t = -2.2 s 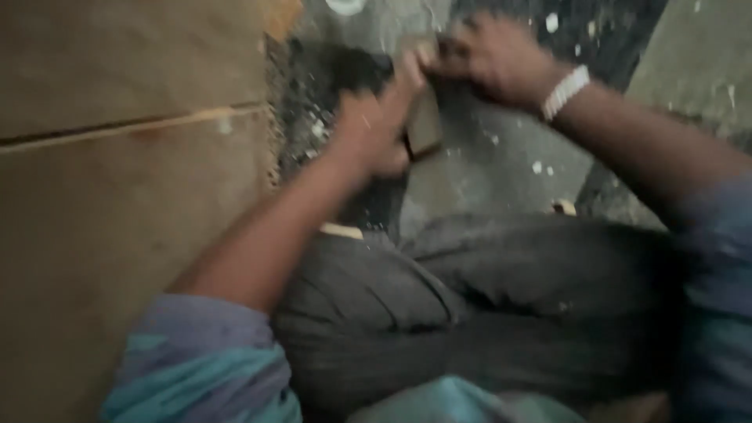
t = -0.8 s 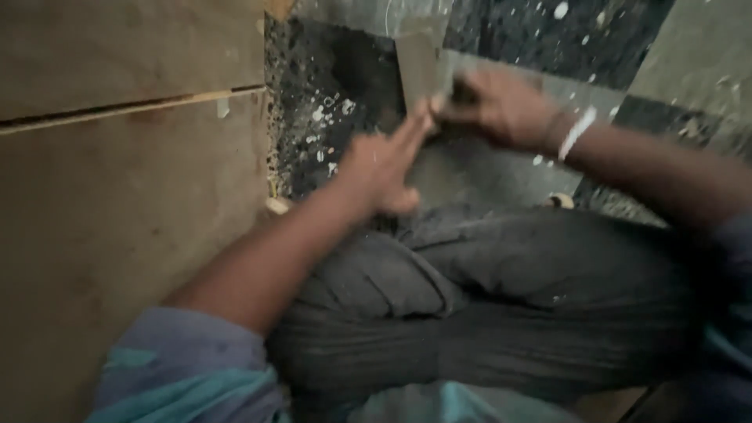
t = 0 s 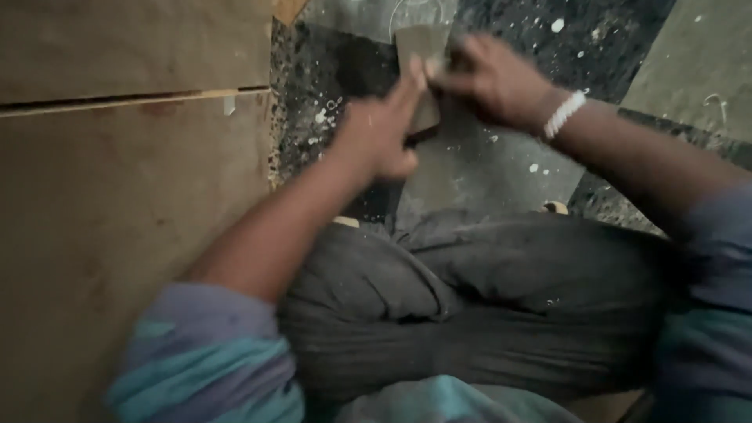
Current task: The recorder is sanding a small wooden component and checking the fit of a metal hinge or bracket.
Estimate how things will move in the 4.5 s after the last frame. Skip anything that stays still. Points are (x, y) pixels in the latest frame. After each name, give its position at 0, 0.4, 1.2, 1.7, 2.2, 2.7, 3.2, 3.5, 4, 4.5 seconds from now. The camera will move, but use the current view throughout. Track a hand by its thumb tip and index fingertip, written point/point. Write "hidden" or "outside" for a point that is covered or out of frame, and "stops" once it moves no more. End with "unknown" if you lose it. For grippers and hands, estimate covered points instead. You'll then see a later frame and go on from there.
slotted metal plane blade: (451, 75) (457, 90) (451, 64) (455, 38) (459, 70) (532, 128) (501, 201) (511, 187) (518, 180) (501, 145)
left hand: (406, 157)/(417, 72) (410, 170)/(421, 90) (435, 131)/(433, 50) (448, 129)/(432, 46) (444, 152)/(429, 66) (454, 100)/(459, 68) (493, 138)/(495, 156) (484, 120)/(500, 136) (488, 118)/(502, 115) (469, 53)/(479, 75)
right hand: (461, 91)/(427, 74) (467, 93)/(425, 94) (457, 94)/(453, 72) (455, 72)/(440, 32) (460, 90)/(449, 57) (546, 160)/(495, 143) (521, 172)/(471, 166) (530, 169)/(482, 161) (527, 165)/(490, 145) (505, 126)/(476, 118)

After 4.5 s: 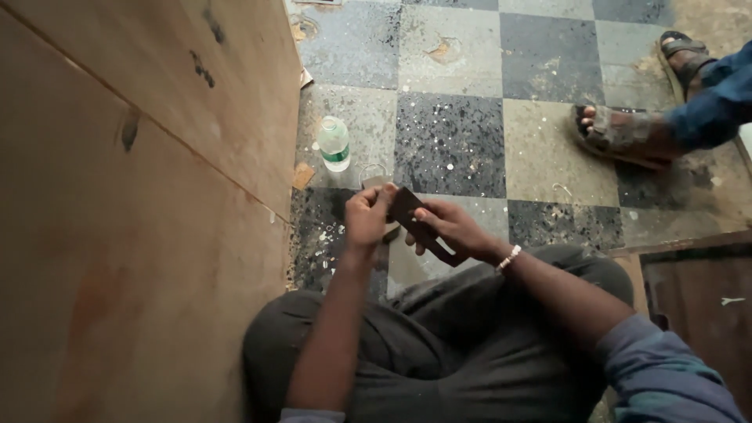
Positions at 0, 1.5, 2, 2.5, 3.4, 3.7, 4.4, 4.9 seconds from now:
slotted metal plane blade: (422, 226) (409, 211) (410, 210) (409, 209) (408, 210) (405, 209) (411, 208) (420, 225)

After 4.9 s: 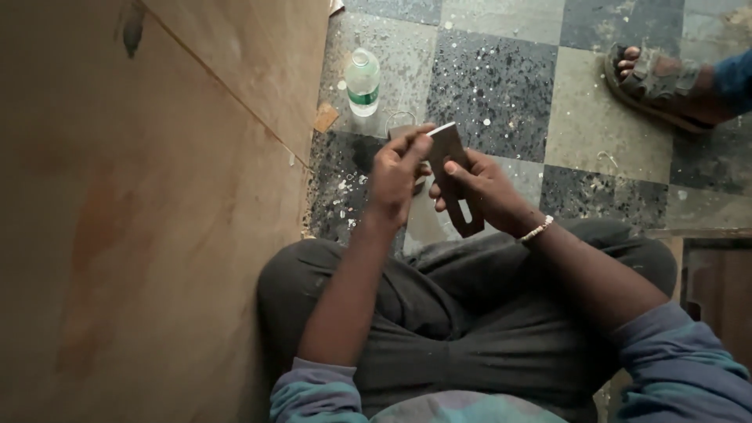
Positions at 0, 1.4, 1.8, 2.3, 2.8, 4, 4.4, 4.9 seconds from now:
left hand: (418, 138)/(430, 131) (443, 155)/(450, 131) (436, 146)/(438, 143) (427, 142)/(436, 139) (417, 137)/(429, 130) (442, 158)/(443, 131) (444, 157)/(445, 129) (419, 134)/(436, 147)
right hand: (450, 164)/(435, 163) (445, 176)/(429, 176) (437, 182)/(429, 183) (445, 174)/(435, 172) (450, 166)/(441, 163) (453, 171)/(439, 173) (452, 170)/(438, 172) (449, 172)/(439, 165)

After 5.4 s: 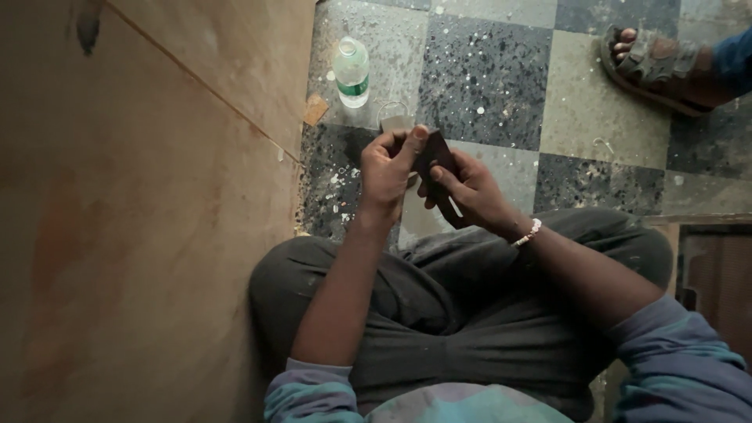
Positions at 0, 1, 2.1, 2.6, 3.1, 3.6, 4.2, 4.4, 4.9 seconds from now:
slotted metal plane blade: (441, 176) (429, 175) (430, 171) (431, 154) (435, 148) (432, 147) (431, 144) (431, 146) (433, 152)
left hand: (418, 129)/(422, 141) (401, 125)/(410, 125) (415, 135)/(414, 121) (407, 129)/(411, 127) (406, 125)/(413, 110) (397, 125)/(407, 107) (391, 121)/(411, 107) (395, 122)/(411, 108) (403, 129)/(414, 117)
right hand: (437, 169)/(427, 165) (425, 180)/(420, 177) (427, 177)/(421, 173) (435, 173)/(432, 168) (438, 158)/(438, 148) (448, 154)/(442, 137) (448, 152)/(444, 135) (448, 154)/(442, 136) (446, 162)/(445, 130)

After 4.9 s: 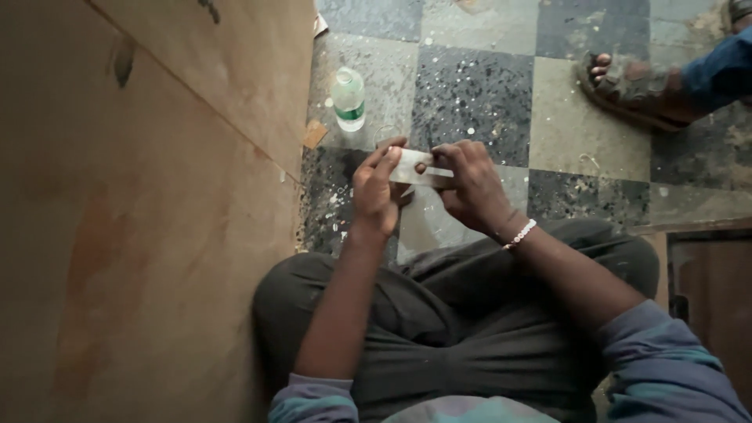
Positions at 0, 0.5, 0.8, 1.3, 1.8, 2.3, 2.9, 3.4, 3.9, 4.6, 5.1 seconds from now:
slotted metal plane blade: (428, 170) (425, 171) (424, 176) (428, 171) (443, 166) (452, 170) (452, 170) (450, 169) (443, 164) (438, 170) (427, 188)
left hand: (398, 150)/(409, 139) (392, 145)/(400, 146) (393, 144)/(400, 145) (388, 141)/(399, 146) (398, 143)/(410, 148) (416, 150)/(422, 138) (418, 155)/(418, 135) (419, 156)/(418, 135) (410, 149)/(412, 142) (403, 155)/(404, 148) (396, 167)/(394, 163)
right hand: (441, 180)/(438, 150) (423, 196)/(432, 153) (423, 200)/(431, 160) (428, 194)/(431, 150) (451, 184)/(440, 144) (455, 187)/(441, 144) (450, 190)/(437, 143) (450, 188)/(437, 141) (452, 182)/(440, 138) (451, 191)/(442, 148) (444, 214)/(435, 176)

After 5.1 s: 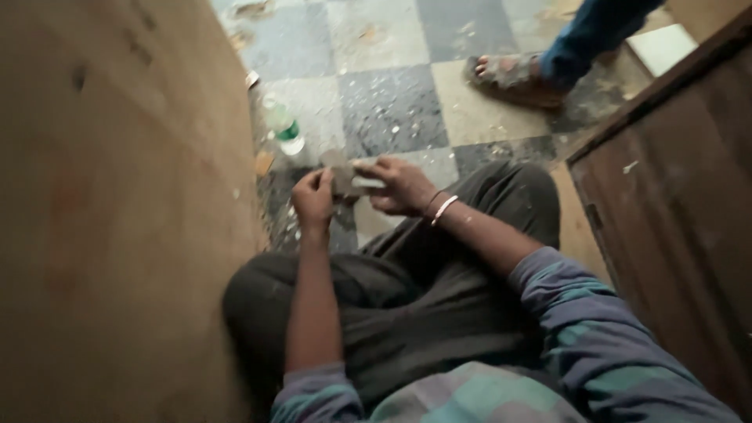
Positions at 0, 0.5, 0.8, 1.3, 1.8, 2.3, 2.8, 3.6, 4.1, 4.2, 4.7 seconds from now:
slotted metal plane blade: (357, 181) (357, 182) (347, 170) (356, 192) (358, 195) (361, 186) (370, 189) (367, 193) (365, 185) (352, 171) (356, 185)
rectangular sharpening stone: (337, 172) (337, 172) (337, 172) (333, 189) (355, 205) stops
left hand: (328, 172)/(328, 170) (333, 183)/(332, 181) (322, 174)/(321, 171) (341, 206)/(328, 198) (334, 207)/(325, 199) (382, 218)/(351, 195) (383, 220)/(354, 195) (376, 217)/(349, 194) (378, 213)/(349, 189) (371, 210)/(344, 185) (371, 225)/(348, 198)
right hand: (375, 197)/(356, 165) (359, 201)/(353, 167) (351, 187)/(348, 159) (346, 193)/(353, 182) (360, 206)/(358, 187) (367, 196)/(348, 180) (370, 191)/(348, 182) (360, 197)/(347, 184) (361, 189)/(345, 178) (357, 184)/(340, 171) (360, 195)/(342, 179)

